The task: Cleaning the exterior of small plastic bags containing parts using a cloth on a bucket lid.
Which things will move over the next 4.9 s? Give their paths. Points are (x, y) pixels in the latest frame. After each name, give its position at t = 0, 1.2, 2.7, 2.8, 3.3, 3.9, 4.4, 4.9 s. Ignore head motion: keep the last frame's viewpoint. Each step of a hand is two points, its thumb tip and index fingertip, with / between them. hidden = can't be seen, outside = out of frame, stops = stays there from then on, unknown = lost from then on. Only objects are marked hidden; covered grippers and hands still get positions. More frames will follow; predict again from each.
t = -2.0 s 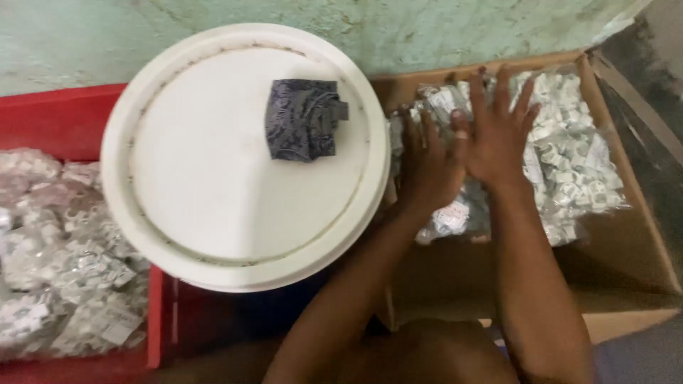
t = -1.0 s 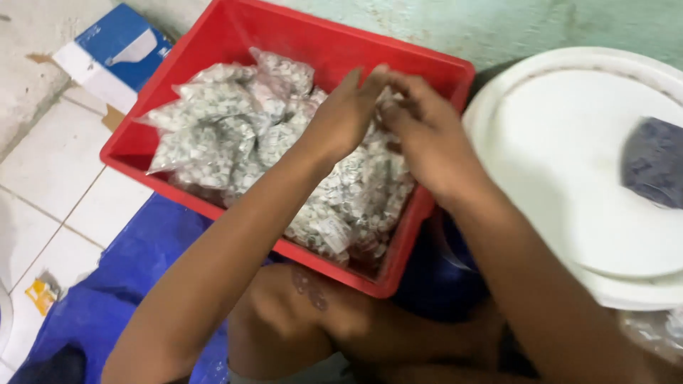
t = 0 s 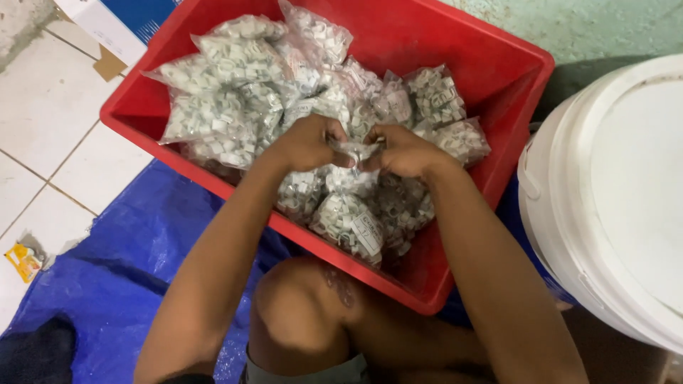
clear bag of white clips: (353, 171) outside outside outside outside outside outside outside
left hand: (349, 167)/(345, 149) outside (669, 274)/outside (663, 273)/outside (654, 272)/outside (660, 277)/outside (648, 280)/outside (631, 283)/outside
right hand: (361, 170)/(367, 149) outside outside outside outside outside outside outside

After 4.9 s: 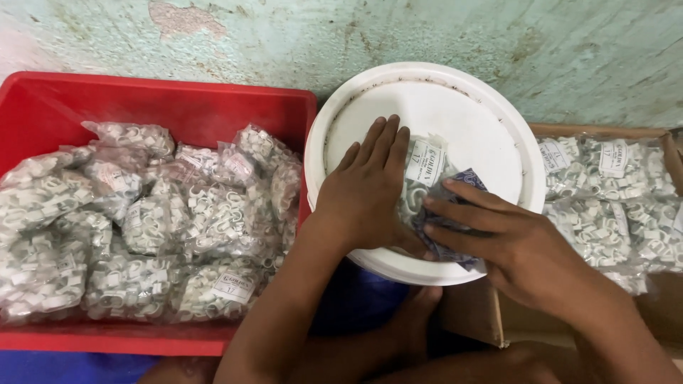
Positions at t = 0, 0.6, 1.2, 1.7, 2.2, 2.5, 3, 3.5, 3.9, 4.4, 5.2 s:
dark blue patterned cloth: (455, 219) (468, 226) (438, 155) (436, 173) (453, 207) (432, 157) (442, 189) (430, 168) (440, 209) (428, 152) (444, 154)
left hand: (424, 258)/(399, 128) (421, 253)/(410, 126) (421, 250)/(394, 119) (419, 250)/(391, 122) (419, 244)/(389, 121) (422, 248)/(390, 123) (424, 248)/(392, 121) (424, 249)/(393, 119) (414, 233)/(394, 122) (429, 246)/(389, 121) (428, 247)/(392, 121)
right hand: (490, 259)/(435, 234) (505, 262)/(446, 244) (475, 183)/(425, 140) (462, 196)/(427, 158) (476, 245)/(434, 206) (467, 181)/(423, 140) (459, 215)/(422, 184) (460, 189)/(417, 156) (470, 243)/(422, 212) (462, 177)/(417, 135) (469, 185)/(437, 134)

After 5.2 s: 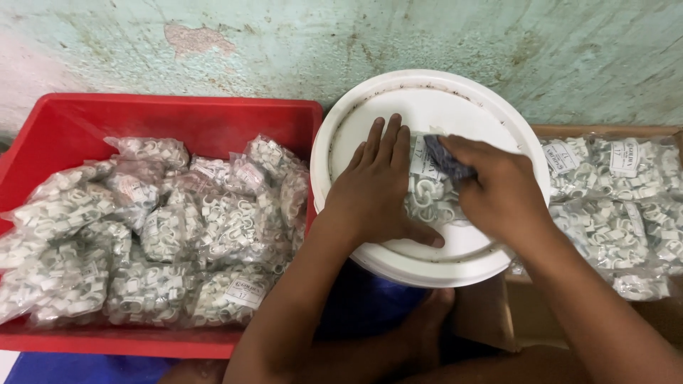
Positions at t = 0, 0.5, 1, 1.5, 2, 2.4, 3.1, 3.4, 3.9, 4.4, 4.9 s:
dark blue patterned cloth: (448, 158) (447, 207) (436, 149) (478, 169) (452, 192) (436, 144) (443, 146) (456, 186) (460, 149) (463, 205) (454, 162)
left hand: (435, 249)/(399, 128) (434, 248)/(400, 129) (435, 249)/(399, 130) (422, 224)/(408, 134) (433, 204)/(404, 133) (442, 227)/(402, 132) (442, 224)/(400, 133) (441, 219)/(401, 136) (442, 220)/(402, 137) (433, 217)/(405, 134) (440, 219)/(402, 135)
right hand: (475, 188)/(443, 139) (482, 236)/(430, 212) (471, 166)/(420, 135) (492, 192)/(467, 152) (460, 206)/(445, 175) (455, 154)/(428, 133) (473, 163)/(435, 134) (478, 215)/(451, 164) (486, 174)/(461, 129) (489, 247)/(456, 186) (487, 183)/(449, 140)

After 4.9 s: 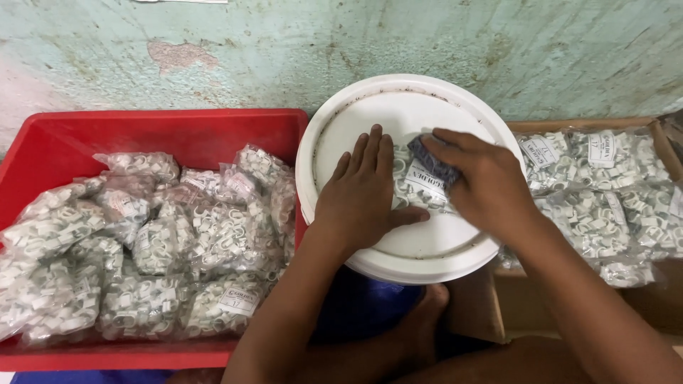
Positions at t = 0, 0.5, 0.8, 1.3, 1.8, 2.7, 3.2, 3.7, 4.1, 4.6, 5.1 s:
dark blue patterned cloth: (432, 160) (437, 168) (432, 146) (427, 176) (438, 149) (417, 157) (415, 169) (400, 148) (420, 166) (418, 154) (420, 200)
clear bag of white clips: (419, 180) (420, 179) (419, 176) (414, 172) (420, 176) (415, 184) (403, 178) (410, 182) (408, 180) (410, 177) (415, 164)
left hand: (424, 217)/(381, 138) (421, 216)/(383, 139) (423, 215)/(380, 138) (419, 215)/(381, 139) (411, 206)/(380, 136) (416, 197)/(381, 138) (423, 211)/(377, 138) (427, 216)/(376, 140) (427, 214)/(378, 138) (425, 216)/(379, 138) (408, 214)/(379, 138)
right hand: (465, 178)/(425, 139) (473, 197)/(435, 145) (460, 167)/(420, 127) (449, 201)/(410, 169) (470, 174)/(433, 136) (442, 173)/(408, 139) (438, 196)/(406, 154) (428, 163)/(398, 131) (458, 200)/(427, 144) (453, 186)/(425, 131) (461, 237)/(407, 214)

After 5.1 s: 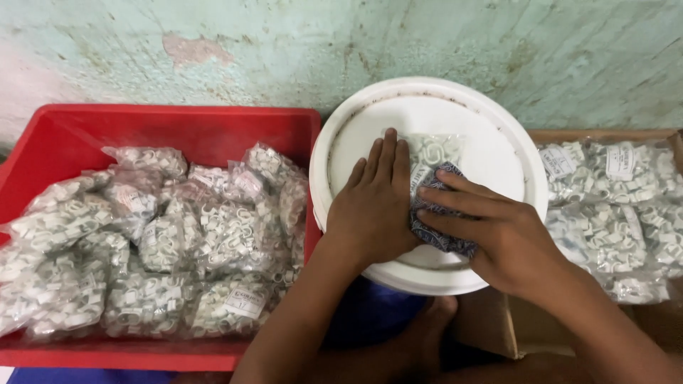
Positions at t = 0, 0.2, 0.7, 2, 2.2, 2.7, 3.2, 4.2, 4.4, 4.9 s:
dark blue patterned cloth: (444, 210) (437, 173) (454, 200) (491, 182) (491, 182) (481, 181) (531, 135) (431, 156) (440, 200) (437, 152)
clear bag of white clips: (433, 171) (428, 186) (431, 171) (428, 163) (412, 173) (418, 177) (425, 181) (424, 190) (428, 167) (421, 184)
left hand: (424, 221)/(397, 143) (434, 232)/(395, 144) (436, 232)/(392, 141) (413, 187)/(385, 131) (401, 183)/(366, 127) (426, 200)/(398, 139) (435, 215)/(395, 137) (436, 222)/(393, 140) (421, 217)/(395, 138) (434, 222)/(390, 140)
right hand: (480, 247)/(426, 222) (465, 192)/(422, 157) (484, 236)/(436, 189) (489, 154)/(470, 159) (502, 170)/(496, 130) (530, 226)/(456, 180) (541, 155)/(533, 118) (458, 192)/(428, 145) (466, 233)/(424, 197) (459, 180)/(424, 132)

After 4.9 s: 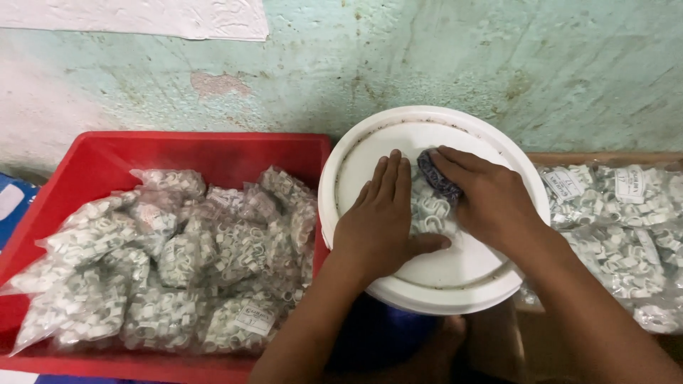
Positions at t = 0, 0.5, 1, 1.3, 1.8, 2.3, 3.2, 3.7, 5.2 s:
dark blue patterned cloth: (439, 176) (441, 220) (443, 194) (443, 226) (444, 192) (442, 200) (441, 194) (438, 223) (438, 218)
clear bag of white clips: (429, 206) (432, 184) (426, 208) (432, 187) (428, 207) (427, 204) (426, 210) (429, 186) (428, 183)
right hand: (468, 202)/(432, 156) (471, 251)/(429, 209) (472, 225)/(441, 179) (475, 258)/(433, 215) (470, 217)/(435, 179) (472, 229)/(430, 187) (469, 219)/(436, 174) (473, 254)/(432, 212) (468, 245)/(426, 205)

